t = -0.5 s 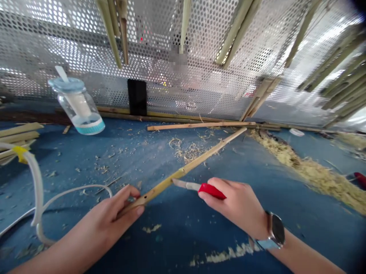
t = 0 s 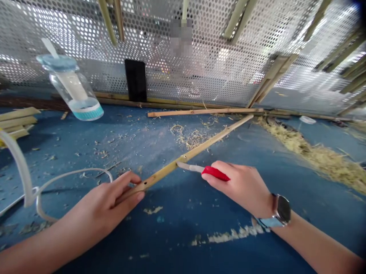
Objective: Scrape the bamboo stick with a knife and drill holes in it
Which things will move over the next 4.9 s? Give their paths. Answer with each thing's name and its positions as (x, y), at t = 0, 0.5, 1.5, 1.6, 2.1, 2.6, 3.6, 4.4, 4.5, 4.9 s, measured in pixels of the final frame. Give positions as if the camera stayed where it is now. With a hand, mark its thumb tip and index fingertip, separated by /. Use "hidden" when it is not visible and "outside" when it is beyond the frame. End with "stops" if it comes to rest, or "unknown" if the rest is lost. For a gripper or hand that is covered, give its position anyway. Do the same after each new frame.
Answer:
red-handled knife: (206, 170) (211, 165) (208, 167) (208, 166) (206, 168) (212, 167) (212, 167) (221, 158) (214, 162) (218, 157)
left hand: (145, 189)/(140, 192) (142, 190)/(139, 189) (140, 200)/(138, 200) unknown
right hand: (204, 171)/(216, 177) (206, 169)/(219, 176) (203, 170)/(219, 176) (204, 171)/(220, 176) (204, 171)/(221, 178) (209, 172)/(223, 176) (207, 173)/(221, 178) (212, 157)/(233, 169) (211, 160)/(231, 170) (214, 158)/(232, 169)

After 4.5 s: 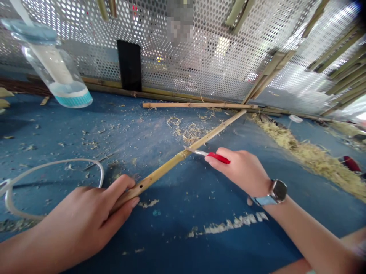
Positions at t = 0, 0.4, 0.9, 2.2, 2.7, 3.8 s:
bamboo stick with drilled holes: (186, 152) (186, 152) (187, 155) (198, 150) stops
red-handled knife: (210, 155) (215, 150) (242, 138) (196, 166) (195, 175) (190, 168)
left hand: (133, 195)/(130, 194) (133, 196)/(131, 193) (132, 196)/(130, 194) (148, 185)/(142, 181) (150, 183)/(142, 185) (156, 184)/(146, 184)
right hand: (209, 153)/(227, 163) (212, 151)/(228, 163) (231, 140)/(249, 153) (192, 167)/(206, 174) (193, 180)/(209, 183) (186, 174)/(208, 177)

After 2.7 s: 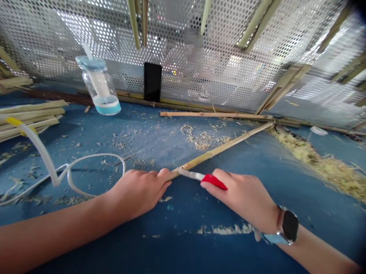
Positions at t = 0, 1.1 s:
red-handled knife: (206, 178) (202, 172)
right hand: (204, 182)/(219, 187) (199, 176)/(218, 182)

